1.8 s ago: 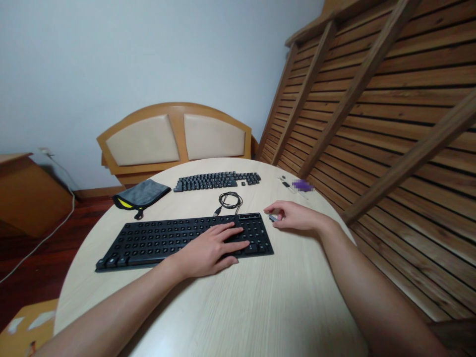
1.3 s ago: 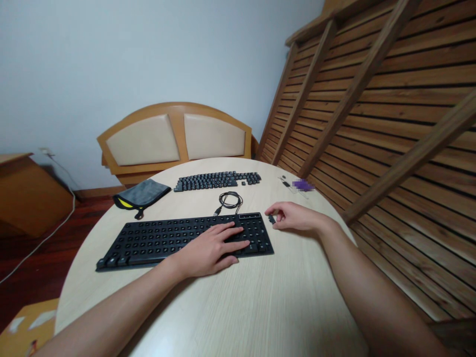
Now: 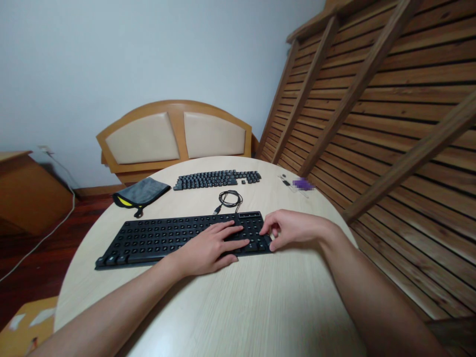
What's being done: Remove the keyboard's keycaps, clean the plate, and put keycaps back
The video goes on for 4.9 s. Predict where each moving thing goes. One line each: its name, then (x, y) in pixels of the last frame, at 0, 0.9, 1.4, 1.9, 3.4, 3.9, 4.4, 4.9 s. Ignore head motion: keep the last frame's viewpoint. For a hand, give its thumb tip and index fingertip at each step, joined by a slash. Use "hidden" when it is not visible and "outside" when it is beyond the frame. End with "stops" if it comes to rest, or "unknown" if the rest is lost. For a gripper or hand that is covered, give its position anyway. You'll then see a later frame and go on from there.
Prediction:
black keyboard with cable: (185, 238) (185, 238) (185, 238) (185, 238) (196, 238) (255, 229) (249, 227) (250, 227)
left hand: (235, 259)/(250, 243) (236, 260)/(250, 243) (236, 260)/(250, 243) (236, 259)/(250, 243) (235, 261)/(244, 235) (217, 260)/(227, 223) (193, 202)/(192, 194) (178, 197)/(181, 187)
right hand: (272, 253)/(262, 239) (275, 250)/(267, 243) (274, 249)/(263, 246) (272, 248)/(266, 251) (257, 220)/(251, 215) (299, 205)/(291, 203) (247, 231)/(241, 211) (247, 228)/(243, 211)

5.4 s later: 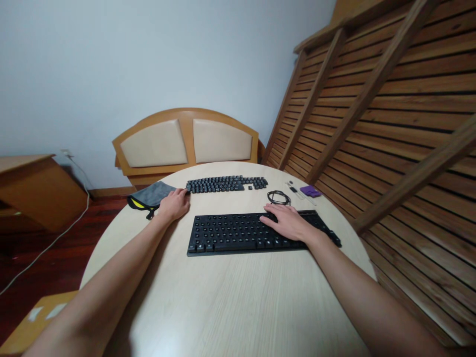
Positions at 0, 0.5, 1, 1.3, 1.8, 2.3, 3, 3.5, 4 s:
wide black Shift keycap: (187, 192) (187, 195) (193, 210) (196, 223) (193, 219) (195, 218) (198, 235) stops
left hand: (188, 200)/(188, 191) (187, 198)/(187, 195) (186, 211)/(190, 207) (198, 225)/(201, 226) (197, 215)/(197, 216) (197, 221)/(202, 218) (197, 235)/(199, 238) stops
right hand: (261, 218)/(262, 209) (259, 220)/(258, 210) (251, 257)/(241, 221) (250, 251)/(243, 220) stops

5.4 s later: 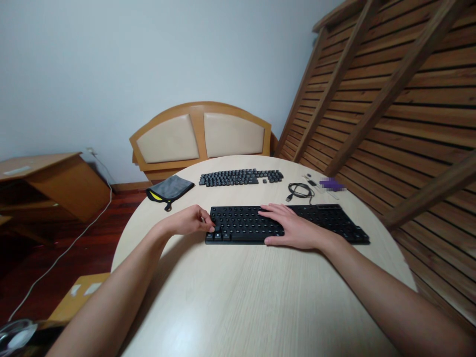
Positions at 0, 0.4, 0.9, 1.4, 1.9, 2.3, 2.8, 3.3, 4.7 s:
small black keycap: hidden hidden hidden hidden (206, 184) (206, 191) (226, 222) (224, 225) (223, 228)
left hand: (214, 231)/(211, 233) (216, 230)/(213, 232) (215, 232)/(212, 231) (210, 196)/(207, 194) (207, 188)/(207, 183) (208, 194)/(209, 193) (225, 226)/(229, 225) (223, 230)/(228, 227) (224, 231)/(224, 231)

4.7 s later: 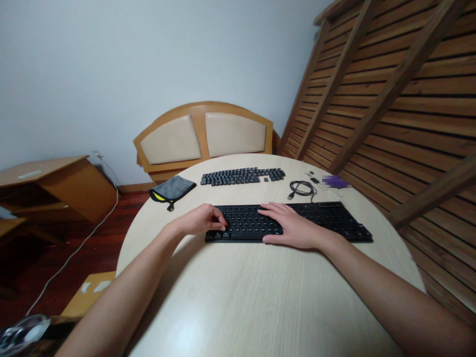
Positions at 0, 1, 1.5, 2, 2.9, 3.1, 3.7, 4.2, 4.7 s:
small black keycap: hidden hidden hidden hidden (212, 184) (212, 185) (217, 199) (231, 220) (232, 227)
left hand: (225, 230)/(226, 230) (225, 230)/(225, 231) (225, 230)/(225, 230) (224, 231)/(227, 232) (211, 188)/(213, 182) (211, 188)/(212, 185) (218, 200)/(219, 200) (230, 223)/(231, 224) (231, 230)/(231, 229)

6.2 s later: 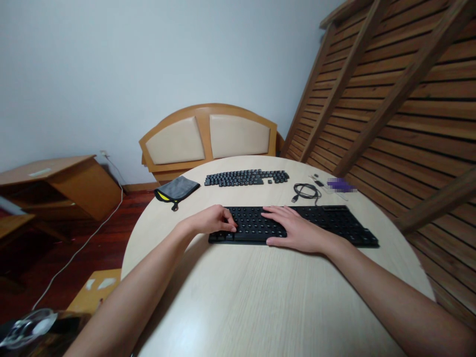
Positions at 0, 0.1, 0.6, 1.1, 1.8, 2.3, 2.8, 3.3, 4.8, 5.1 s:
small black keycap: hidden hidden hidden hidden (216, 189) (242, 219) (241, 224) (239, 227) (234, 230) (234, 230)
left hand: (236, 232)/(235, 232) (236, 232)/(235, 232) (235, 231)/(235, 233) (218, 193)/(220, 185) (216, 193)/(217, 193) (241, 221)/(244, 219) (240, 227)/(242, 226) (239, 229)/(240, 229) (229, 240)/(235, 222) (229, 248)/(234, 226)

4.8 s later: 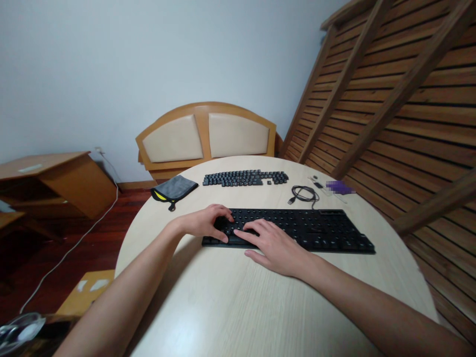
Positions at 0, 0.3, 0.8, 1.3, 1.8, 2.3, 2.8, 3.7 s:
small black keycap: hidden hidden hidden hidden hidden (222, 185) (236, 198) (241, 229)
left hand: (228, 242)/(234, 223) (227, 250)/(233, 228) (226, 251)/(234, 228) (227, 250)/(234, 228) (227, 250)/(235, 227) (228, 251)/(234, 228) (228, 251)/(235, 227) (237, 233)/(238, 233)
right hand: (247, 252)/(235, 233) (246, 248)/(234, 234) (246, 247)/(234, 234) (247, 247)/(236, 235) (233, 191)/(231, 187) (223, 186)/(224, 185) (237, 199)/(238, 199) (244, 232)/(242, 231)

